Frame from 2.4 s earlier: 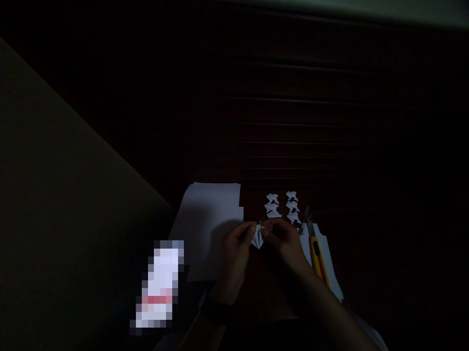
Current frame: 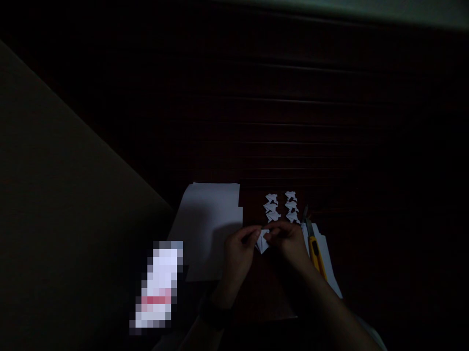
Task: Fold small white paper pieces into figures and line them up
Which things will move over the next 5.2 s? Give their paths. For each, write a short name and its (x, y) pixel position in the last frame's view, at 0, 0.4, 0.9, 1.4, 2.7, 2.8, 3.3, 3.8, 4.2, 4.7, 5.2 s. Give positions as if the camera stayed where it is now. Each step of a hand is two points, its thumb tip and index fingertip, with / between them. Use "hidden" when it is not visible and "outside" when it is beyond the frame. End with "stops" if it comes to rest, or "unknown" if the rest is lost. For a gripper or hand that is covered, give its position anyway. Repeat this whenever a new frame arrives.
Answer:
left hand: (259, 230)/(261, 227) (260, 231)/(261, 229) (258, 230)/(255, 221) (261, 231)/(257, 223) (267, 240)/(263, 233) (267, 241)/(265, 240) (265, 236)/(263, 234) (257, 231)/(257, 230) (261, 232)/(261, 229) (261, 231)/(260, 225) (264, 243)/(264, 246)
right hand: (267, 235)/(265, 228) (270, 232)/(267, 230) (264, 232)/(264, 227) (267, 230)/(269, 236) (263, 245)/(266, 247) (262, 248)/(265, 250) (261, 246)/(262, 244) (259, 243)/(261, 230) (264, 235)/(267, 229) (269, 227)/(270, 219) (265, 234)/(259, 226)

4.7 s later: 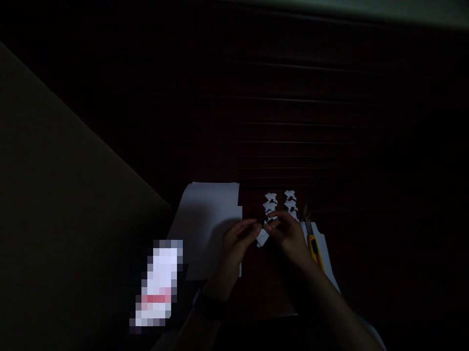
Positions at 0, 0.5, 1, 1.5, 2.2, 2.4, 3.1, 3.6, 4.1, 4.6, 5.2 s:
small folded white paper piece: (262, 232) (260, 230) (261, 226) (263, 227) (276, 223) (271, 227) (266, 233) (266, 234) (265, 235) (261, 232) (260, 231)
left hand: (260, 230)/(260, 223) (264, 242)/(264, 244) (260, 236)/(263, 237) (256, 228)/(263, 239) (255, 228)/(260, 219) (265, 233)/(266, 218) (263, 233)/(269, 228) (264, 228)/(268, 238) (261, 230)/(262, 232) (257, 225)/(258, 224) (260, 233)/(256, 229)
right hand: (268, 225)/(269, 217) (264, 232)/(258, 224) (258, 242)/(256, 222) (260, 238)/(259, 215) (285, 222)/(284, 220) (277, 225)/(274, 220) (268, 231)/(269, 228) (264, 232)/(266, 235) (258, 242)/(258, 241) (265, 230)/(263, 235) (263, 232)/(264, 234)

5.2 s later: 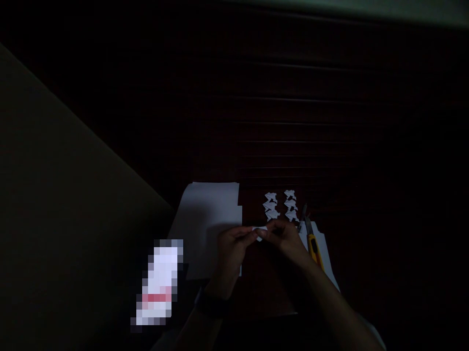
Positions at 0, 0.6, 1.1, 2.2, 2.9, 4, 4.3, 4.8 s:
small folded white paper piece: (259, 231) (263, 234) (265, 240) (259, 234) (263, 228) (262, 232) (258, 232) (257, 227)
left hand: (259, 233)/(256, 228) (264, 232)/(264, 241) (262, 231)/(260, 245) (255, 225)/(259, 238) (262, 234)/(260, 222) (258, 231)/(260, 227) (259, 234)/(260, 227) (253, 230)/(254, 219)
right hand: (262, 232)/(264, 234) (267, 225)/(266, 239) (267, 227)/(267, 246) (266, 242)/(263, 224) (269, 232)/(264, 222) (266, 234)/(262, 228) (265, 235)/(261, 231) (265, 235)/(262, 220)

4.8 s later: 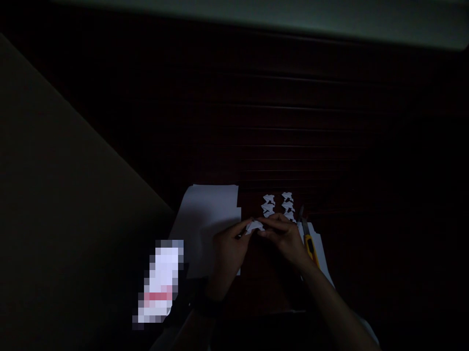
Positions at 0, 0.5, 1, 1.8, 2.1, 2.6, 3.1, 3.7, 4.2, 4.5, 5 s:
small folded white paper piece: (255, 226) (257, 228) (259, 232) (258, 237) (258, 236) (260, 235) (263, 233) (264, 230) (264, 232) stops
left hand: (251, 230)/(252, 219) (251, 230)/(256, 225) (259, 237)/(260, 227) (254, 232)/(255, 230) (253, 231)/(255, 230) (256, 232)/(257, 228) (255, 230)/(257, 224) (261, 234)/(262, 227) (263, 239)/(264, 231) (262, 240)/(263, 230) (262, 237)/(261, 235)
right hand: (262, 233)/(260, 219) (269, 230)/(264, 220) (264, 231)/(262, 226) (266, 244)/(262, 232) (266, 242)/(261, 232) (265, 237)/(261, 231) (266, 232)/(264, 227) (267, 235)/(266, 226) (267, 234)/(267, 227) (267, 234)/(266, 228) (265, 236)/(263, 231)

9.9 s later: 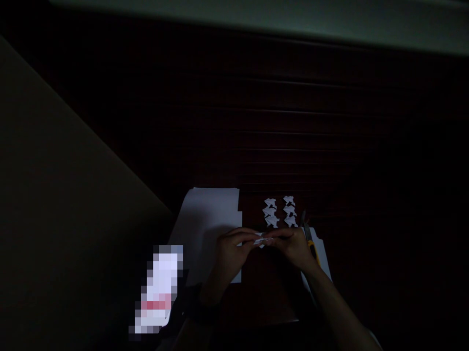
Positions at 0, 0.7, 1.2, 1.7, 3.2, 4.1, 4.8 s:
left hand: (260, 239)/(261, 239) (259, 238)/(261, 241) (259, 237)/(260, 237) (258, 238)/(259, 238) (259, 239)/(259, 237) (272, 249)/(266, 228) (268, 243)/(268, 235)
right hand: (266, 240)/(264, 238) (265, 240)/(266, 240) (265, 237)/(266, 237) (263, 240)/(265, 237) (265, 240)/(270, 230) (265, 239)/(270, 228) (266, 241)/(271, 232)

